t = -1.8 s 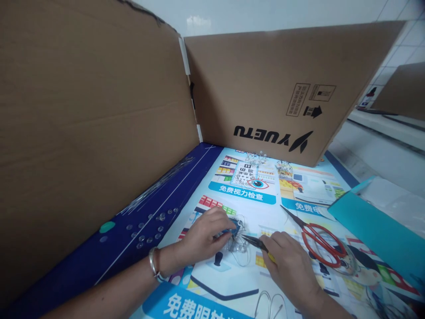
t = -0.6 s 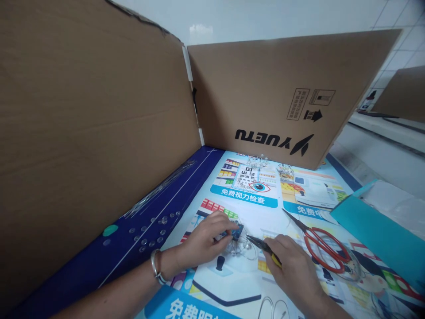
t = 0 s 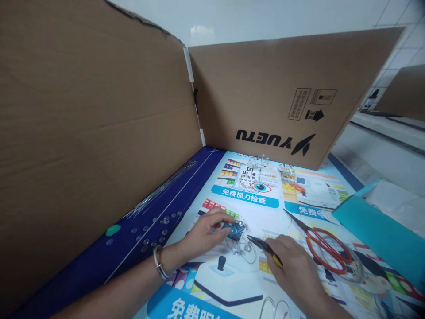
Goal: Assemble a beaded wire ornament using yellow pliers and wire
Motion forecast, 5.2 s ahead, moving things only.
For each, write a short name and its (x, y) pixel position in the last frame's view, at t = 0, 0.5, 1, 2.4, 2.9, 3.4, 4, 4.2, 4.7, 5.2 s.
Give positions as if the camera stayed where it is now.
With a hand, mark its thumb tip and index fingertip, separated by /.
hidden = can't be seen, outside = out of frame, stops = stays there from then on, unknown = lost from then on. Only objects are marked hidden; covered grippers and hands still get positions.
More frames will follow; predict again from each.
yellow-handled pliers: (266, 247) (270, 250) (266, 249) (266, 260) (265, 260) (265, 257) (264, 258) (259, 257) (268, 256) (259, 261)
beaded wire ornament: (241, 243) (241, 246) (240, 245) (248, 266) (250, 265) (248, 264) (245, 260) stops
left hand: (193, 226)/(198, 221) (192, 227)/(195, 225) (190, 230)/(196, 229) (199, 244)/(204, 245) (201, 252)/(205, 245) (199, 249)/(205, 250) (198, 246)/(204, 247) (198, 244)/(200, 247) (198, 248)/(201, 249) (197, 251)/(196, 246)
right hand: (236, 251)/(228, 241) (234, 251)/(229, 242) (243, 253)/(232, 240) (241, 256)/(229, 244) (236, 254)/(227, 247) (238, 253)/(230, 244) (246, 258)/(236, 254) (242, 259)/(236, 255) (251, 255)/(235, 244) (240, 261)/(231, 257)

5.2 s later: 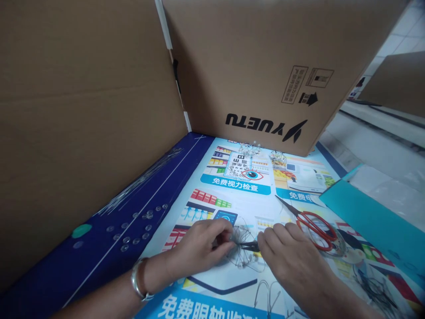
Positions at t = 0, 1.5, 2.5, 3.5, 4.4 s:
yellow-handled pliers: (255, 246) (256, 247) (252, 234) (258, 233) (259, 238)
left hand: (192, 242)/(191, 237) (197, 242)/(197, 244) (196, 241)/(195, 242) (194, 232)/(195, 239) (196, 230)/(195, 235)
right hand: (236, 248)/(227, 245) (233, 244)/(222, 234) (234, 241)/(220, 223) (236, 236)/(226, 223) (238, 238)/(226, 227)

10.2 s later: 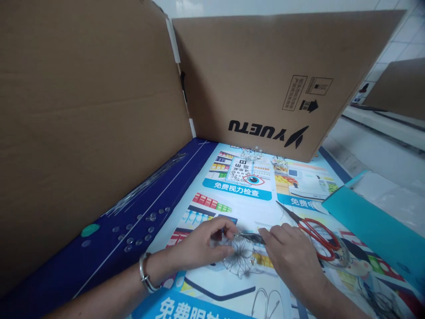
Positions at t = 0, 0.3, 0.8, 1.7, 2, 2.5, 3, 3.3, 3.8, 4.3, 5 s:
yellow-handled pliers: (258, 238) (259, 240) (261, 248) (259, 242) (261, 242) (260, 242) (258, 239) (260, 241) (267, 240) (298, 274) (279, 278)
beaded wire ornament: (239, 255) (243, 258) (245, 265) (244, 257) (245, 256) (245, 255) (243, 258) (243, 260) (242, 256) (237, 249) (236, 250)
left hand: (193, 247)/(198, 235) (198, 245)/(204, 235) (200, 237)/(204, 234) (196, 232)/(203, 230) (196, 232)/(203, 229) (196, 231)/(203, 231) (200, 233)/(203, 234) (203, 231)/(203, 236) (200, 227)/(198, 239) (194, 219)/(196, 226) (194, 219)/(196, 226)
right hand: (233, 238)/(225, 229) (232, 237)/(225, 229) (233, 236)/(228, 231) (231, 232)/(225, 228) (234, 234)/(227, 228) (236, 238)/(227, 227) (237, 238)/(227, 225) (237, 238)/(228, 226) (242, 235)/(235, 230) (268, 272)/(268, 269) (260, 273)/(254, 277)

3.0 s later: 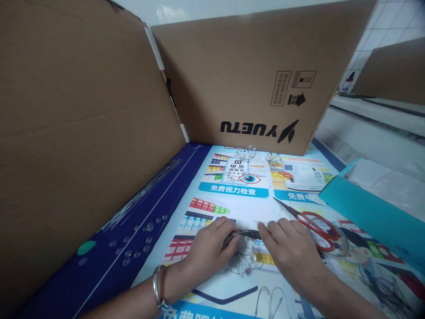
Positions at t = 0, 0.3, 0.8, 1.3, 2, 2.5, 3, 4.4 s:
yellow-handled pliers: (254, 234) (257, 235) (264, 234) (296, 264) (278, 271) (299, 306) (297, 306) (259, 263)
beaded wire ornament: (241, 254) (241, 256) (239, 253) (234, 246) (234, 247) (233, 248) (233, 246) (229, 240)
bent silver wire piece: hidden hidden hidden hidden (261, 280) (261, 278) (261, 278) (248, 260)
left hand: (197, 234)/(200, 234) (199, 231)/(200, 237) (196, 228)/(195, 240) (190, 220)/(192, 228) (190, 221)/(192, 227) (191, 221)/(192, 227) (190, 220)/(192, 228) (190, 221)/(196, 221)
right hand: (234, 235)/(223, 223) (234, 234)/(225, 224) (239, 231)/(232, 226) (266, 265)/(267, 263) (259, 267)/(254, 272) (279, 298)/(276, 308) (278, 301)/(279, 314) (241, 260)/(237, 264)

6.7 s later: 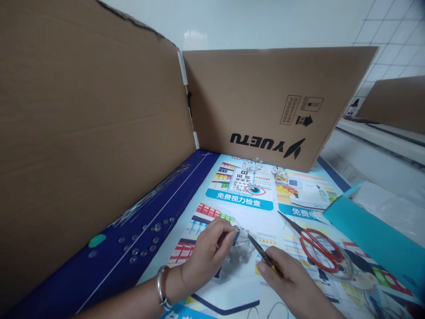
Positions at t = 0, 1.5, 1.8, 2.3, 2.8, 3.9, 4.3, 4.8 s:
yellow-handled pliers: (264, 256) (271, 247) (273, 244) (270, 242) (269, 244) (266, 244) stops
left hand: (194, 232)/(198, 235) (199, 231)/(200, 220) (195, 223)/(199, 224) (195, 221)/(199, 225) (195, 223)/(193, 229) (194, 220)/(196, 226) (193, 219)/(195, 224) (190, 218)/(191, 220)
right hand: (224, 259)/(231, 269) (227, 249)/(234, 262) (230, 246)/(237, 259) (230, 247)/(237, 260) stops

